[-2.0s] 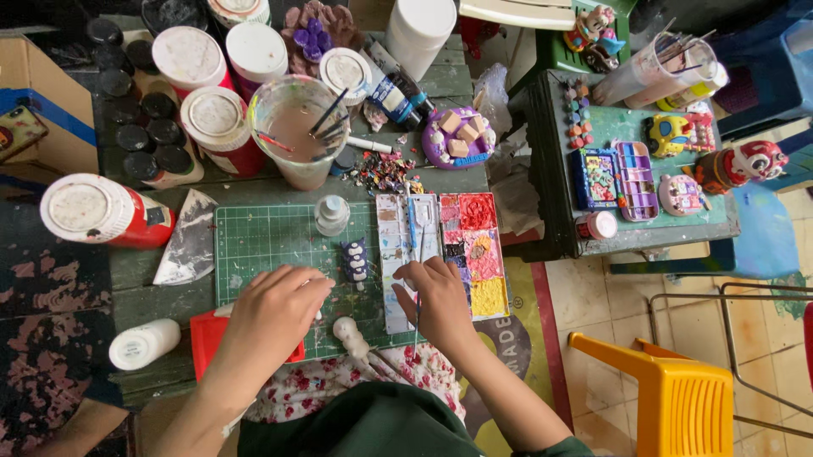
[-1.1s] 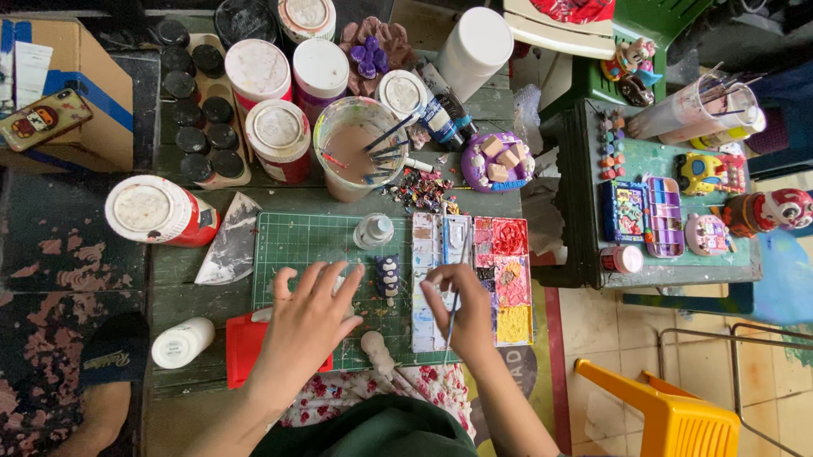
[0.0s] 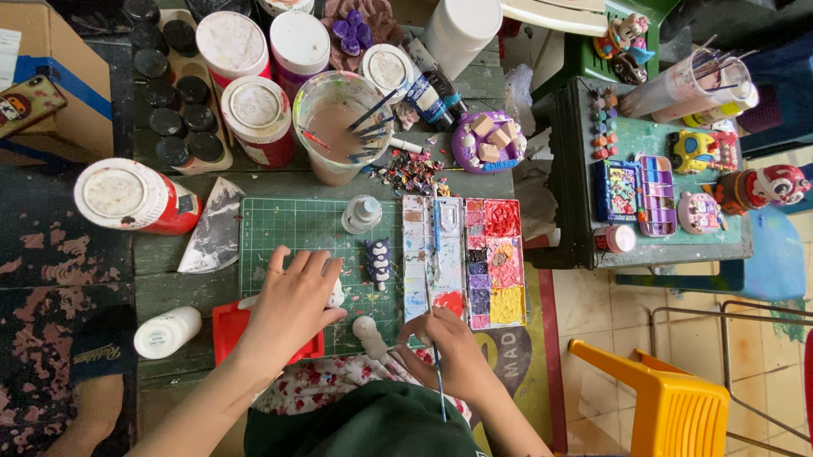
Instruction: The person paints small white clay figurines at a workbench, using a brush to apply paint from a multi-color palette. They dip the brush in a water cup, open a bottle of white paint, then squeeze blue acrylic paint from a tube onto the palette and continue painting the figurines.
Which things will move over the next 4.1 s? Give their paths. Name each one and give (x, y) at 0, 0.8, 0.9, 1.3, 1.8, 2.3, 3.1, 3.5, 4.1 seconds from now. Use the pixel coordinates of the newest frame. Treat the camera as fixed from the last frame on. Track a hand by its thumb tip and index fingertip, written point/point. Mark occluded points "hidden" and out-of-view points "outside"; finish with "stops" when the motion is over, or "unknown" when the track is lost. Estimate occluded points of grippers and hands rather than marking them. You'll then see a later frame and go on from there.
thin dark paintbrush: (434, 349) (425, 314) (433, 317) (453, 342) (503, 331) (501, 273) (366, 94) hidden hidden
white paint bottle: (168, 333) (168, 333) (168, 333) (168, 333) (168, 333) (168, 333) (168, 333) (168, 333) (199, 326)
rounded white clay figurine: (368, 335) (368, 335) (368, 335) (368, 335) (369, 338) (358, 328) (328, 298) (286, 318) (286, 318)
bumpy white clay figurine: (335, 293) (322, 272) (326, 282) (330, 286) (297, 266) stops
left hand: (340, 313)/(339, 258) (360, 319)/(363, 283) (342, 312)/(342, 265) (330, 307)/(333, 249) (375, 359)/(360, 308) (359, 347)/(361, 296) (350, 321)/(346, 289) (193, 302)/(161, 279) (242, 325)/(167, 291)
right hand: (401, 349)/(421, 339) (392, 306)/(418, 304) (402, 313)/(427, 312) (420, 337)/(438, 335) (516, 324)/(501, 301) (497, 262)/(493, 262) (351, 72)/(364, 65) (342, 62)/(359, 66) (376, 228)/(378, 202)

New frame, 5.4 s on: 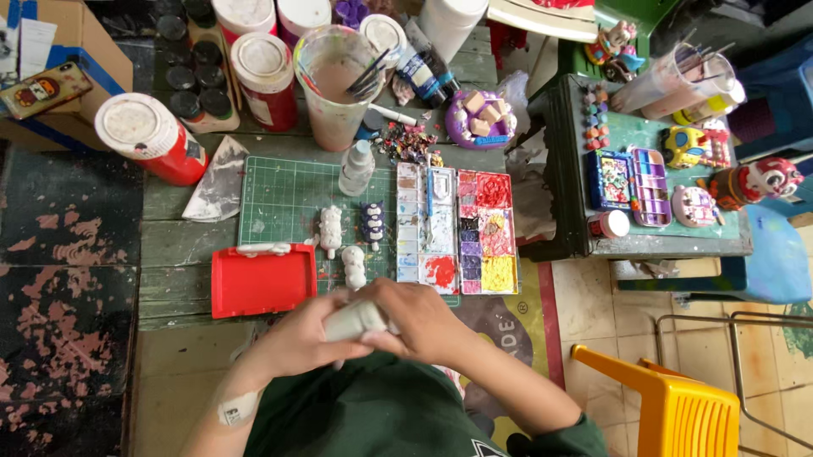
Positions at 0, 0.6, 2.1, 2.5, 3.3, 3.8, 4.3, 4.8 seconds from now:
white paint bottle: (354, 321) (260, 334) (308, 337) (308, 308) (305, 315) (318, 321) (341, 311) (344, 303)
white bottle cap: hidden hidden hidden (407, 192) (368, 179) stops
blue-handled paint tool: (428, 194) (428, 194) (428, 194) (428, 194) (428, 194) (452, 222) (427, 361) (390, 350)
left hand: (365, 349)/(370, 321) (246, 324)/(270, 319) (317, 341)/(336, 320) (321, 326)/(331, 305) (337, 325)/(318, 290) (346, 328)/(325, 295) (353, 315)/(349, 284) (347, 302)/(350, 274)
right hand: (367, 341)/(372, 298) (284, 362)/(287, 318) (350, 344)/(331, 321) (396, 213)/(410, 179) (414, 176)/(434, 156) (458, 211)/(467, 195) (426, 357)/(433, 359) (387, 359)/(392, 354)

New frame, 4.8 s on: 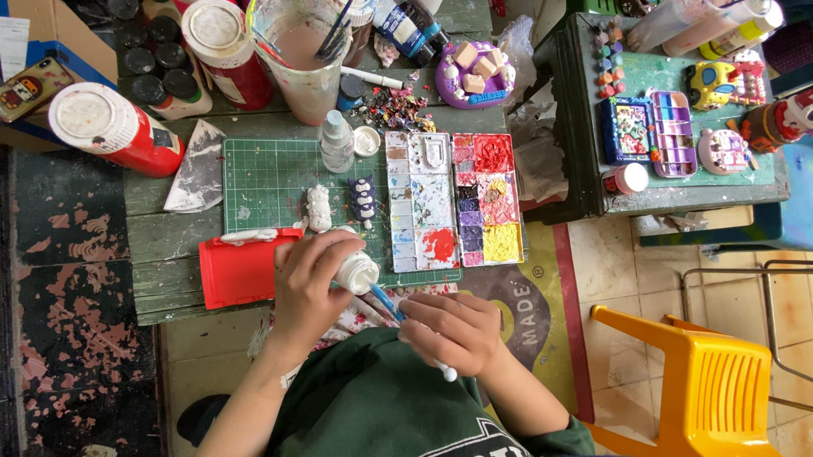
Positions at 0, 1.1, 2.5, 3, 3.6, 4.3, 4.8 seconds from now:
white paint bottle: (354, 273) (361, 265) (312, 286) (318, 287) (322, 289) (325, 290) (328, 285)
blue-handled paint tool: (398, 315) (447, 285) (461, 265) (464, 258) (459, 260) (460, 263) (475, 258)
left hand: (358, 272)/(358, 243) (354, 269)/(361, 239) (327, 284)/(311, 256) (331, 285)/(317, 256) (329, 287)/(321, 259) (336, 290)/(324, 260) (336, 290)/(324, 257)
right hand: (402, 325)/(406, 320) (461, 285)/(466, 280) (476, 270)/(477, 263) (478, 261)/(482, 258) (470, 265)/(477, 259) (471, 272)/(478, 266) (493, 267)/(494, 262)

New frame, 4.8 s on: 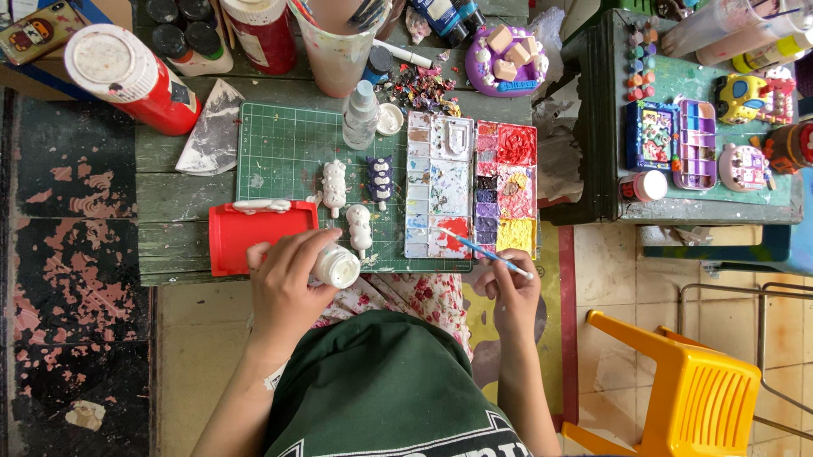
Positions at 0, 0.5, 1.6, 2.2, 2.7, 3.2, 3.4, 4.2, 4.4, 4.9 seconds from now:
white paint bottle: (334, 264) (345, 263) (342, 252) (340, 255) (344, 255) (340, 252) (337, 249) (298, 248) (308, 267) (362, 288)
blue-handled paint tool: (484, 251) (440, 300) (448, 269) (464, 256) (458, 262) (463, 259) (475, 258) (462, 242) (493, 239) (497, 242)
left hand: (342, 269)/(334, 235) (352, 272)/(342, 239) (332, 261)/(338, 223) (334, 266)/(335, 226) (338, 267)/(340, 226) (334, 267)/(335, 224) (340, 265)/(323, 218) (314, 265)/(290, 231) (341, 274)/(324, 249) (378, 288)/(357, 270)
right hand: (499, 262)/(501, 257) (455, 307)/(466, 304) (476, 270)/(471, 267) (481, 265)/(481, 261) (470, 280)/(474, 271) (484, 281)/(486, 275) (493, 277)/(492, 274) (474, 263)/(482, 259) (501, 259)/(507, 259) (508, 262)/(514, 261)

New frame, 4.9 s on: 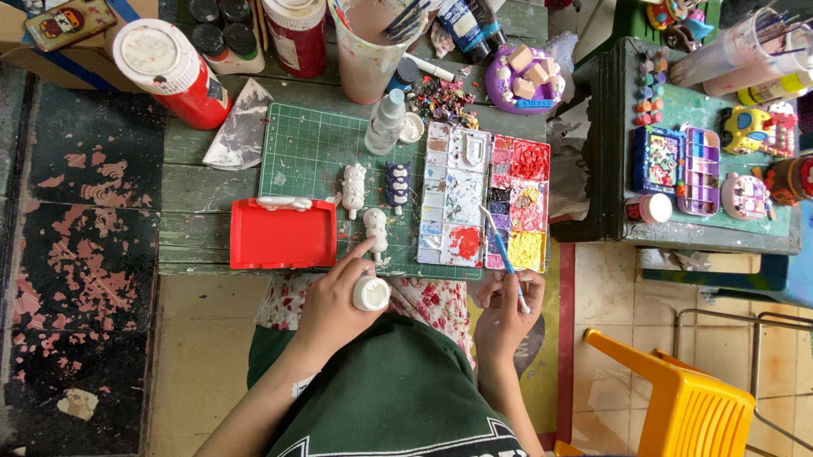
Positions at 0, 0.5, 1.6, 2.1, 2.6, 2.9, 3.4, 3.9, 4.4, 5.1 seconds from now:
white paint bottle: (370, 293) (325, 284) (333, 276) (326, 276) (326, 266) (351, 265) (360, 261) (358, 263) (357, 265) (347, 262)
blue-handled paint tool: (503, 256) (490, 242) (445, 240) (428, 243) (458, 246) (497, 295) (433, 312) (415, 310) (441, 289) (486, 259)
rounded white clay figurine: (375, 231) (375, 231) (378, 257) (371, 252) (362, 237) stops
left hand: (385, 294)/(366, 275) (364, 275)/(336, 261) (371, 275)/(350, 258) (360, 273)/(340, 252) (356, 270)/(322, 242) (357, 275)/(347, 240) (351, 275)/(344, 242) (343, 272)/(344, 251) (348, 274)/(344, 255) (342, 273)/(328, 247)
right hand: (513, 277)/(519, 276) (462, 275)/(462, 268) (396, 270)/(425, 277) (374, 275)/(399, 271) (434, 273)/(434, 263) (535, 320)/(513, 301) (441, 324)/(449, 318) (409, 326)/(425, 308) (461, 285)/(460, 284) (512, 265)/(511, 268)

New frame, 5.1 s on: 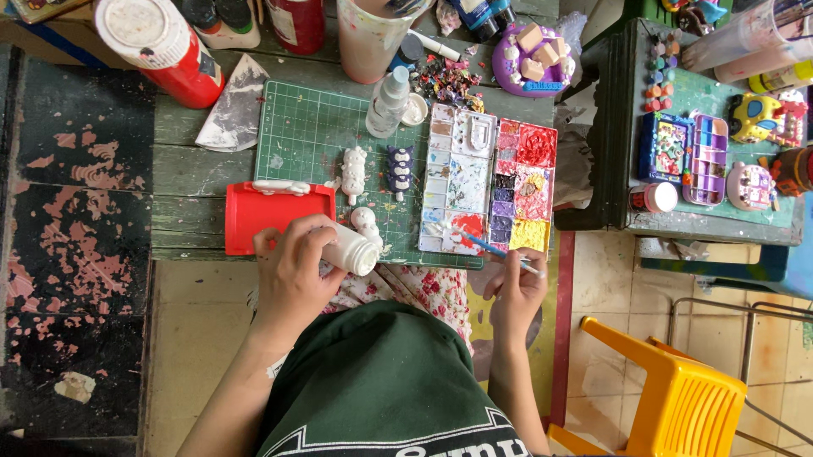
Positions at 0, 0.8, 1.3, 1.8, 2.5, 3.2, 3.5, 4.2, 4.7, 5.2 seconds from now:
white paint bottle: (348, 250) (309, 234) (318, 237) (321, 240) (325, 240) (342, 241) (384, 254) (375, 249) (382, 257) (404, 266)
blue-handled paint tool: (489, 248) (485, 247) (487, 246) (485, 246) (485, 246) (491, 248) (486, 268) (468, 279) (495, 267) (473, 267)
left hand: (343, 261)/(329, 234) (319, 246)/(286, 220) (328, 248)/(297, 224) (331, 250)/(301, 226) (336, 252)/(305, 225) (349, 259)/(324, 224) (391, 274)/(383, 232) (379, 267)/(373, 222) (392, 281)/(378, 230) (405, 287)/(410, 241)
right hand: (516, 253)/(514, 257) (505, 251)/(507, 251) (503, 253)/(506, 252) (501, 253)/(504, 252) (502, 252)/(506, 251) (515, 255)/(516, 256) (510, 272)/(508, 270) (489, 287)/(492, 283) (526, 269)/(518, 267) (507, 270)/(501, 269)

